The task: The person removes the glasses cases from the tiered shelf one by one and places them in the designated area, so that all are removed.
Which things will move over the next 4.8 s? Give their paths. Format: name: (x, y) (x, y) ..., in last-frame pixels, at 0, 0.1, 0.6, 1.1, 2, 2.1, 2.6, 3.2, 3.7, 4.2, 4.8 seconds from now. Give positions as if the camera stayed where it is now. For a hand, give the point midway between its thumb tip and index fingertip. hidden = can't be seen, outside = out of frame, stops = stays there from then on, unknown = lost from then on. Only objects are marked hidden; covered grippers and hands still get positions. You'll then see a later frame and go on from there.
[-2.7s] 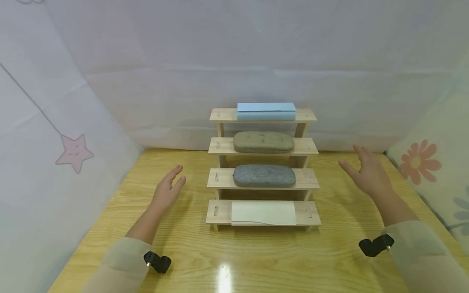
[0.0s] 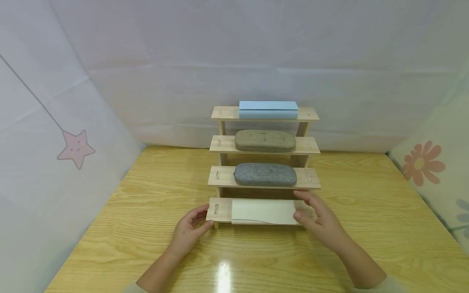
cream folding glasses case: (264, 211) (264, 211) (264, 211) (264, 211) (264, 212) (264, 211) (264, 211) (274, 204) (292, 194) (305, 189) (326, 183)
right hand: (288, 203) (285, 205) (275, 211) (268, 213) (264, 214) (264, 214) (266, 213) (279, 207) (293, 198) (307, 192) (329, 187)

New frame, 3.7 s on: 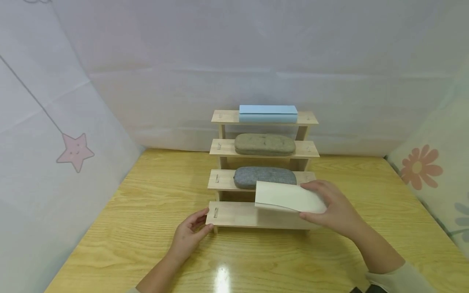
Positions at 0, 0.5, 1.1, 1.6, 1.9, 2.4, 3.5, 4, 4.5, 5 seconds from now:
cream folding glasses case: (292, 197) (305, 192) (326, 186) (344, 184) (350, 184) (355, 186) (357, 198) (357, 203) stops
right hand: (293, 201) (307, 196) (329, 191) (347, 188) (352, 188) (357, 190) (360, 203) (358, 207) (357, 208) (354, 206)

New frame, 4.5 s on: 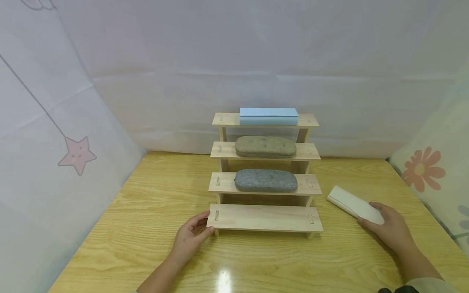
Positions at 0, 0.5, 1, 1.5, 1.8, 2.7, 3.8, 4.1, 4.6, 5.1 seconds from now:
cream folding glasses case: (357, 206) (356, 205) (355, 200) (355, 197) stops
right hand: (359, 210) (356, 208) (354, 204) (354, 200) (354, 199) (356, 194) (353, 183) (348, 181) (339, 180) (325, 179)

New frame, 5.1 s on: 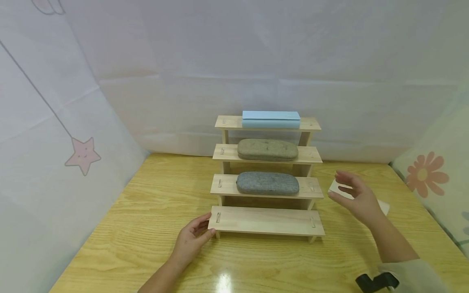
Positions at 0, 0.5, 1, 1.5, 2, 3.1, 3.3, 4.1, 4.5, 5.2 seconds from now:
gray fabric glasses case: (267, 183) (267, 183) (267, 183) (267, 183) (267, 183) (268, 183) (268, 183) (270, 183) (273, 181) (285, 172)
right hand: (327, 182) (310, 183) (296, 182) (285, 183) (274, 182) (265, 184) (265, 184) (268, 183) (272, 181) (285, 172)

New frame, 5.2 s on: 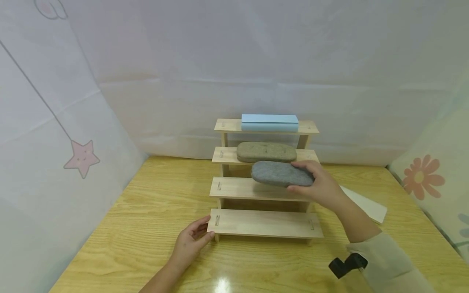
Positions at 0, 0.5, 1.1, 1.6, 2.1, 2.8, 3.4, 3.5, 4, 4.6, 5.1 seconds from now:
gray fabric glasses case: (284, 174) (297, 168) (320, 160) (340, 160) (361, 164) (370, 181) (369, 195) (369, 196) (365, 204) (359, 211) (357, 215)
right hand: (284, 175) (297, 168) (322, 161) (342, 160) (362, 163) (371, 181) (371, 197) (370, 198) (366, 207) (359, 214) (355, 217)

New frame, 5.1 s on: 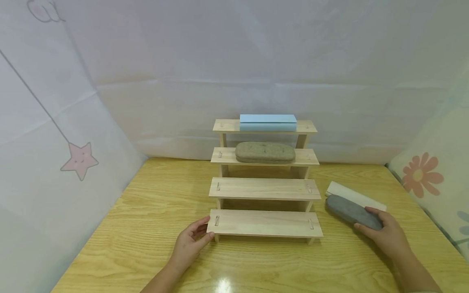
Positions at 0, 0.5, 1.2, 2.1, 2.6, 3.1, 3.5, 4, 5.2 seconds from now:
right hand: (355, 216) (354, 217) (351, 219) (363, 225) (366, 221) (367, 215) (367, 211) (368, 208) (362, 192)

